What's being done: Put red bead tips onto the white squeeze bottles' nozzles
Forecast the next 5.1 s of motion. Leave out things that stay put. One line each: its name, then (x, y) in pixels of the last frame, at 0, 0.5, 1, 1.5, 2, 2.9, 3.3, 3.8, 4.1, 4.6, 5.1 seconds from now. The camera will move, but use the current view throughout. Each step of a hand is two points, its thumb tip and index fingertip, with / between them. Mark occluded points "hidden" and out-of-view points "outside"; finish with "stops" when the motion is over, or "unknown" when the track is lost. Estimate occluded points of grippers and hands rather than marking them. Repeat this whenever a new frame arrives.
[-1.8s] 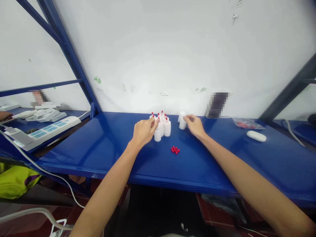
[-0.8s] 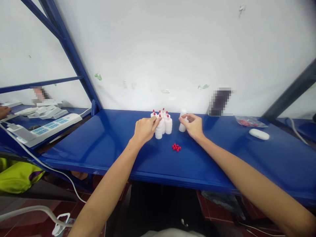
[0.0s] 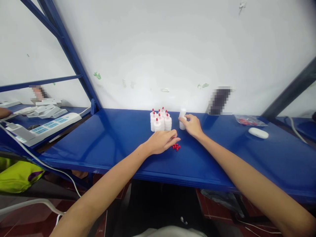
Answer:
white squeeze bottle: (182, 122) (179, 127) (178, 128) (180, 126) (181, 123) hidden hidden hidden hidden hidden (182, 127)
left hand: (180, 140)/(175, 142) (176, 136)/(175, 134) (173, 132)/(173, 129) (172, 134)/(172, 131) (171, 139)/(170, 137) (173, 148)/(172, 144) (176, 148)/(171, 144) (178, 148)/(170, 144) (178, 149)/(171, 145) (179, 149)/(172, 147) (175, 137)/(167, 141)
right hand: (180, 117)/(181, 121) (176, 129)/(173, 131) (174, 130)/(174, 134) (170, 131)/(170, 137) (180, 119)/(177, 123) (176, 121)/(177, 130) (174, 122)/(176, 130) (174, 123)/(176, 130) (173, 123)/(176, 131) (173, 123)/(176, 131) (178, 122)/(179, 132)

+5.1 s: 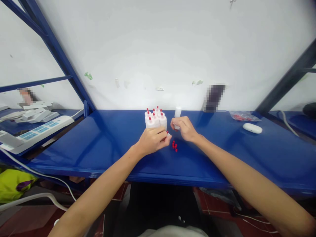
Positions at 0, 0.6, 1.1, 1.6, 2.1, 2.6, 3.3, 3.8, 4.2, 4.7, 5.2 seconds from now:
white squeeze bottle: (177, 126) (178, 124) (179, 123) (174, 117) (176, 128) (177, 128) (179, 128) (180, 127) hidden hidden hidden
white nozzle cap with red tip: (168, 136) (168, 136) (168, 136) (168, 136) (168, 131) (169, 132) (169, 133) (162, 135) stops
left hand: (169, 137)/(163, 141) (166, 134)/(161, 138) (168, 135)/(159, 140) (166, 136)/(157, 142) (166, 136)/(158, 142) (166, 135)/(158, 141) (164, 130)/(157, 136) (166, 132)/(161, 133) (168, 136)/(162, 136) (169, 137)/(162, 136) (157, 122)/(150, 123)
right hand: (173, 121)/(174, 131) (165, 131)/(170, 140) (175, 122)/(177, 129) (172, 119)/(171, 116) (167, 137)/(165, 131) (169, 139)/(164, 130) (174, 132)/(175, 136) (175, 129)/(172, 129) (159, 138)/(165, 138) (165, 135)/(161, 133) (175, 121)/(174, 124)

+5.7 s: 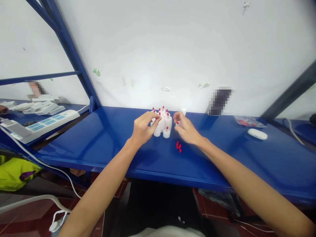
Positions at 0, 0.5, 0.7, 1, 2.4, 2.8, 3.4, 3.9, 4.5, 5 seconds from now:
white squeeze bottle: (178, 123) (182, 123) (174, 123) (175, 123) hidden (175, 135) hidden hidden (175, 121) (176, 125)
left hand: (160, 119)/(159, 118) (162, 119)/(159, 121) (161, 118)/(158, 120) (159, 118)/(157, 123) (164, 124)/(159, 129) (173, 133)/(171, 130) (174, 136)/(177, 125) (173, 143)/(178, 141) (174, 144)/(176, 143) (170, 129)/(173, 125)
right hand: (176, 126)/(173, 120) (183, 113)/(178, 122) (174, 118)/(171, 124) (176, 117)/(171, 123) (170, 124)/(168, 126) (173, 121)/(172, 136) (175, 129)/(173, 127) (181, 122)/(178, 124) (174, 119)/(169, 116) (169, 121)/(169, 120)

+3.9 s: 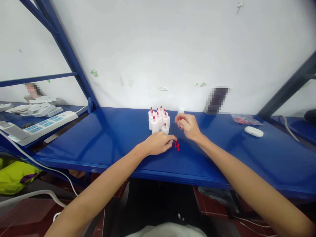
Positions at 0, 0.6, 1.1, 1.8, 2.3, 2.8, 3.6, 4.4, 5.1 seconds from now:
white squeeze bottle: hidden (173, 120) (173, 124) (173, 131) hidden hidden (163, 128) stops
left hand: (171, 142)/(176, 140) (172, 143)/(174, 142) (167, 128)/(171, 124) (170, 130)/(170, 126) (169, 135)/(172, 129) (169, 132)/(172, 123) (164, 120)/(165, 119) (165, 120)/(165, 118) (166, 122)/(165, 119)
right hand: (178, 121)/(176, 123) (172, 118)/(167, 115) (167, 120)/(166, 120) (173, 122)/(166, 116) (171, 132)/(165, 123) (170, 127)/(170, 122) (187, 111)/(191, 113) (184, 111)/(189, 115) (184, 112)/(186, 111)

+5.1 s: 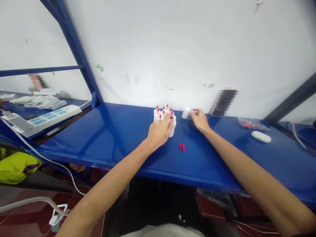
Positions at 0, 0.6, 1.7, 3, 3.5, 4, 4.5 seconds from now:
white squeeze bottle: (171, 130) (169, 127) (169, 119) stops
white squeeze bottle: (186, 113) (187, 117) (192, 120) (195, 122) (189, 124) (190, 126) (191, 131)
left hand: (172, 121)/(171, 119) (170, 123)/(169, 118) (188, 149)/(177, 146) (183, 137)/(173, 141) (183, 136)/(176, 139) (182, 135)/(173, 140) (179, 129)/(170, 136)
right hand: (189, 112)/(191, 111) (186, 111)/(188, 113) (183, 122)/(180, 118) (183, 123)/(181, 123) (180, 126)/(175, 125) (179, 128)/(178, 131) (177, 134)/(179, 136)

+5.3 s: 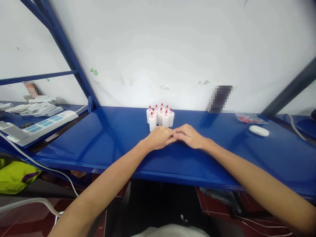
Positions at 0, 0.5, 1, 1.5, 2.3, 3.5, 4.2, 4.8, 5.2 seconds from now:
white squeeze bottle: hidden hidden (183, 126) hidden hidden (197, 123) hidden hidden hidden
left hand: (178, 138)/(171, 140) (177, 138)/(170, 141) (177, 135)/(162, 138) (178, 134)/(169, 138) (176, 135)/(170, 138) (176, 133)/(162, 137) (178, 127)/(167, 131) (183, 138)/(172, 136) (179, 134)/(166, 132)
right hand: (172, 135)/(176, 141) (173, 134)/(178, 141) (181, 120)/(179, 127) (176, 129)/(175, 140) (172, 136)/(177, 140) (196, 119)/(194, 119) (177, 128)/(177, 134) (174, 136)/(180, 143) (177, 128)/(184, 137)

